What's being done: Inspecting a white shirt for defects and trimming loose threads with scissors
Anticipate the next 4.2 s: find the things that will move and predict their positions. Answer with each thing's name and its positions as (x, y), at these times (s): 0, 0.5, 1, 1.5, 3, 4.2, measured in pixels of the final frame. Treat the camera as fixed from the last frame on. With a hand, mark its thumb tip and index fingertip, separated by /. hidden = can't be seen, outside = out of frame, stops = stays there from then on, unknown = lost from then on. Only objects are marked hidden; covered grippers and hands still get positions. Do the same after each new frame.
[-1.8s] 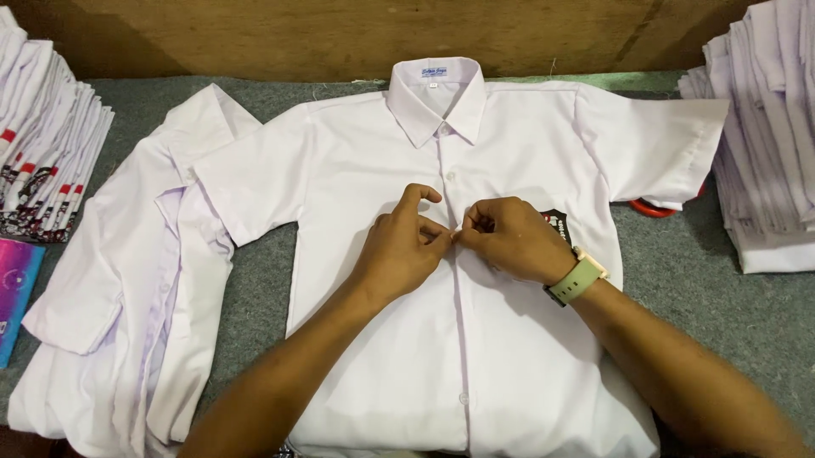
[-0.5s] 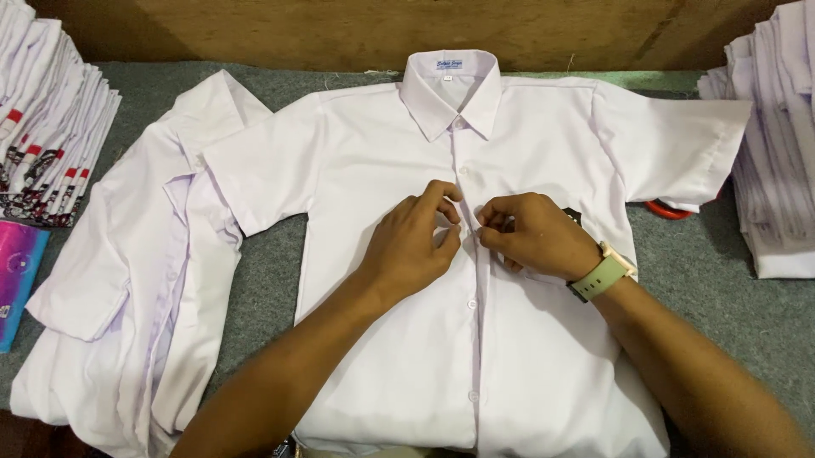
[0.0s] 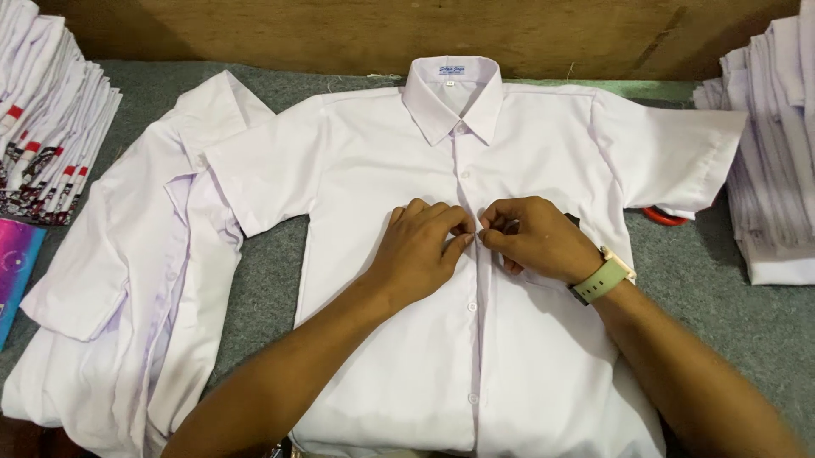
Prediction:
right hand: (483, 238)/(486, 240) (481, 237)/(483, 245) (482, 232)/(486, 244) (483, 235)/(483, 240) (479, 237)/(479, 227) (488, 233)/(483, 215)

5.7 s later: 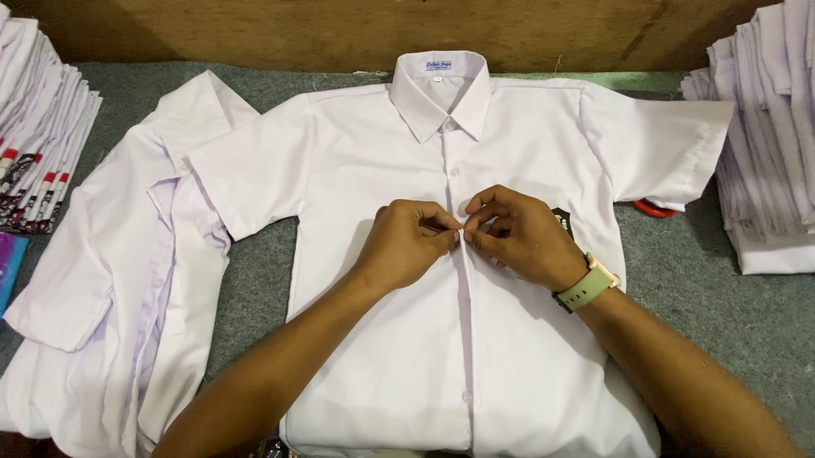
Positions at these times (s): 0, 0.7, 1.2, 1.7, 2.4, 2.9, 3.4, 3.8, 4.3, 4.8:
left hand: (451, 237)/(458, 231) (452, 232)/(446, 217) (452, 232)/(436, 201) (457, 233)/(445, 209) (447, 234)/(439, 211) (446, 239)/(441, 222) (447, 240)/(443, 221) (448, 241)/(446, 221) (450, 255)/(447, 229) (464, 322)/(495, 308)
right hand: (470, 241)/(469, 216) (471, 245)/(471, 225) (467, 236)/(472, 242) (469, 234)/(474, 245) (467, 235)/(474, 244) (468, 233)/(472, 244) (464, 234)/(468, 242) (466, 235)/(469, 244) (475, 224)/(471, 234) (457, 119)/(459, 103)

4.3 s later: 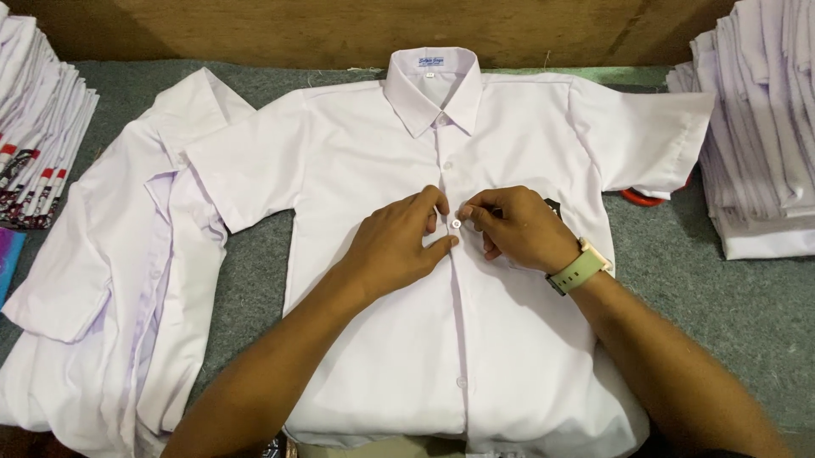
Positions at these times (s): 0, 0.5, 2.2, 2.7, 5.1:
left hand: (446, 243)/(443, 219) (460, 309)/(490, 294) (462, 443)/(469, 424) (300, 91)/(292, 93) (436, 448)/(486, 456)
right hand: (470, 214)/(467, 225) (452, 113)/(453, 98) (503, 55)/(504, 62) (586, 63)/(605, 62) (445, 228)/(443, 216)

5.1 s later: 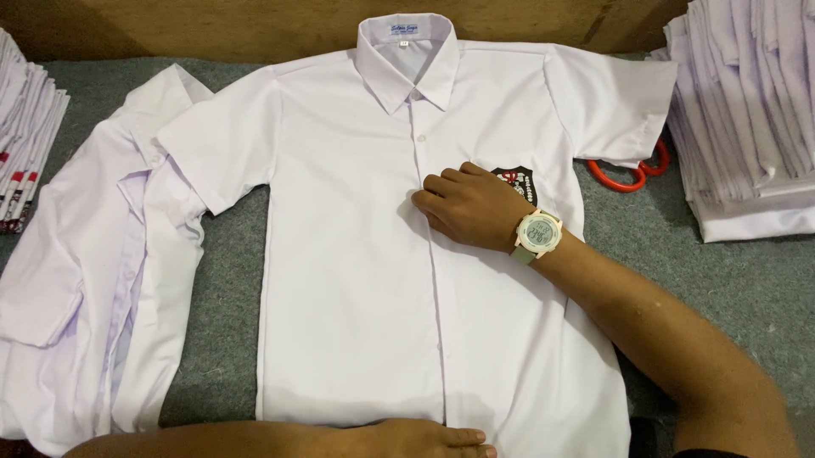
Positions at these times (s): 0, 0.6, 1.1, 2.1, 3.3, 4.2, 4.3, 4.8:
white short-sleeved shirt with pocket badge: (427, 201) (427, 200) (426, 198) (424, 196) (427, 196) (420, 197) (420, 197) (421, 182)
red-handled scissors: (629, 160) (629, 160) (629, 160) (629, 160) (618, 168) (705, 262) (618, 239) (530, 222)
left hand: (435, 442)/(486, 445) (434, 238)/(431, 240) (441, 324)/(450, 291) (439, 342)/(459, 306) (442, 255)/(445, 242) (435, 259)/(441, 243) (435, 256)/(441, 243) (433, 241)/(438, 234)
right hand: (426, 212)/(423, 200) (429, 214)/(429, 203) (427, 209)/(427, 203) (425, 207)/(425, 201) (621, 181)/(621, 147) (713, 321)/(672, 206) (657, 289)/(595, 206) (560, 250)/(534, 204)

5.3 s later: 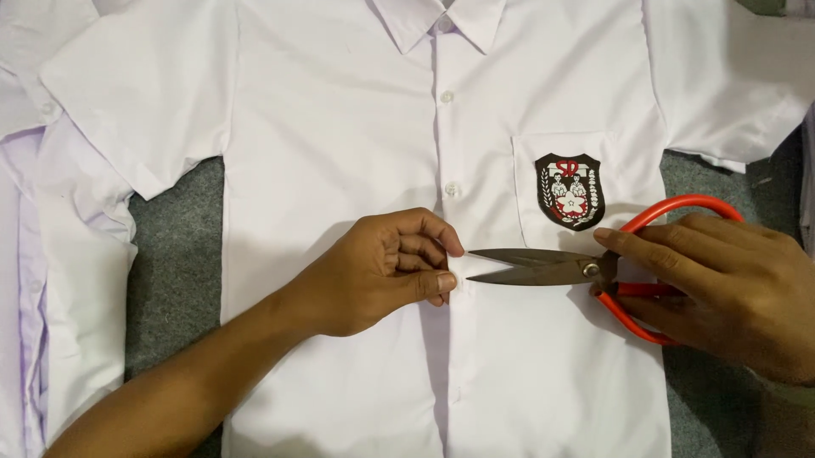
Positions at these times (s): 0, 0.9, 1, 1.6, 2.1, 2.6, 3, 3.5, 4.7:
red-handled scissors: (595, 268) (595, 274) (596, 274) (596, 284) (599, 285) (590, 277) (592, 281) (584, 299) (579, 302)
left hand: (453, 283)/(457, 261) (455, 285)/(458, 250) (455, 285)/(457, 250) (454, 283)/(454, 247) (454, 280)/(457, 243) (453, 282)/(457, 248) (451, 284)/(455, 250) (450, 279)/(454, 246) (449, 282)/(459, 266)
right hand: (623, 289)/(605, 232) (623, 288)/(606, 232) (623, 290)/(608, 233) (619, 302)/(613, 244) (623, 300)/(616, 241) (615, 297)/(603, 239) (617, 296)/(606, 243) (607, 325)/(589, 265) (605, 341)/(582, 280)

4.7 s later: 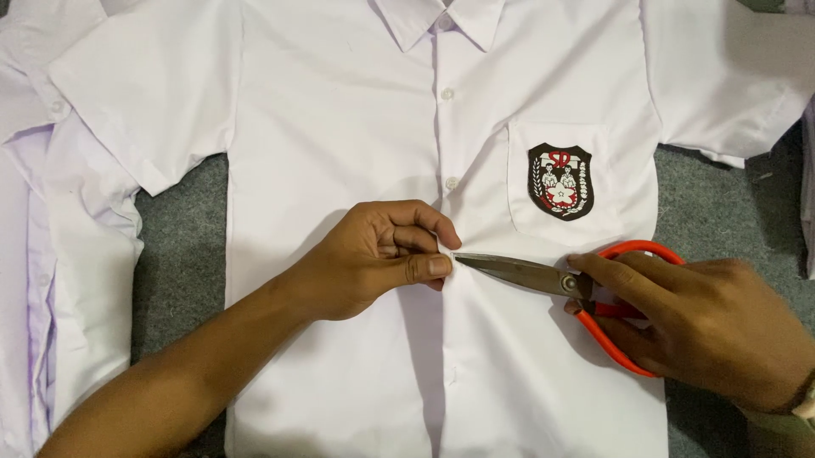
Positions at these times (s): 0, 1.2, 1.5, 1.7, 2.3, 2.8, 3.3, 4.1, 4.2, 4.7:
red-handled scissors: (573, 284) (572, 291) (570, 294) (571, 286) (570, 279) (567, 284) (567, 285) (564, 289) (565, 285) (600, 260)
left hand: (446, 265)/(455, 249) (445, 262)/(454, 241) (447, 268)/(451, 240) (453, 274)/(448, 236) (454, 286)/(445, 229) (454, 287)/(441, 220) (452, 289)/(439, 223) (451, 287)/(439, 221) (451, 290)/(438, 222) (454, 287)/(460, 259)
right hand: (598, 321)/(577, 262) (599, 332)/(579, 273) (601, 333)/(578, 275) (617, 326)/(581, 270) (608, 298)/(574, 254) (592, 300)/(573, 254) (598, 300)/(577, 257) (615, 308)/(577, 268) (619, 304)/(576, 265) (627, 290)/(607, 233)

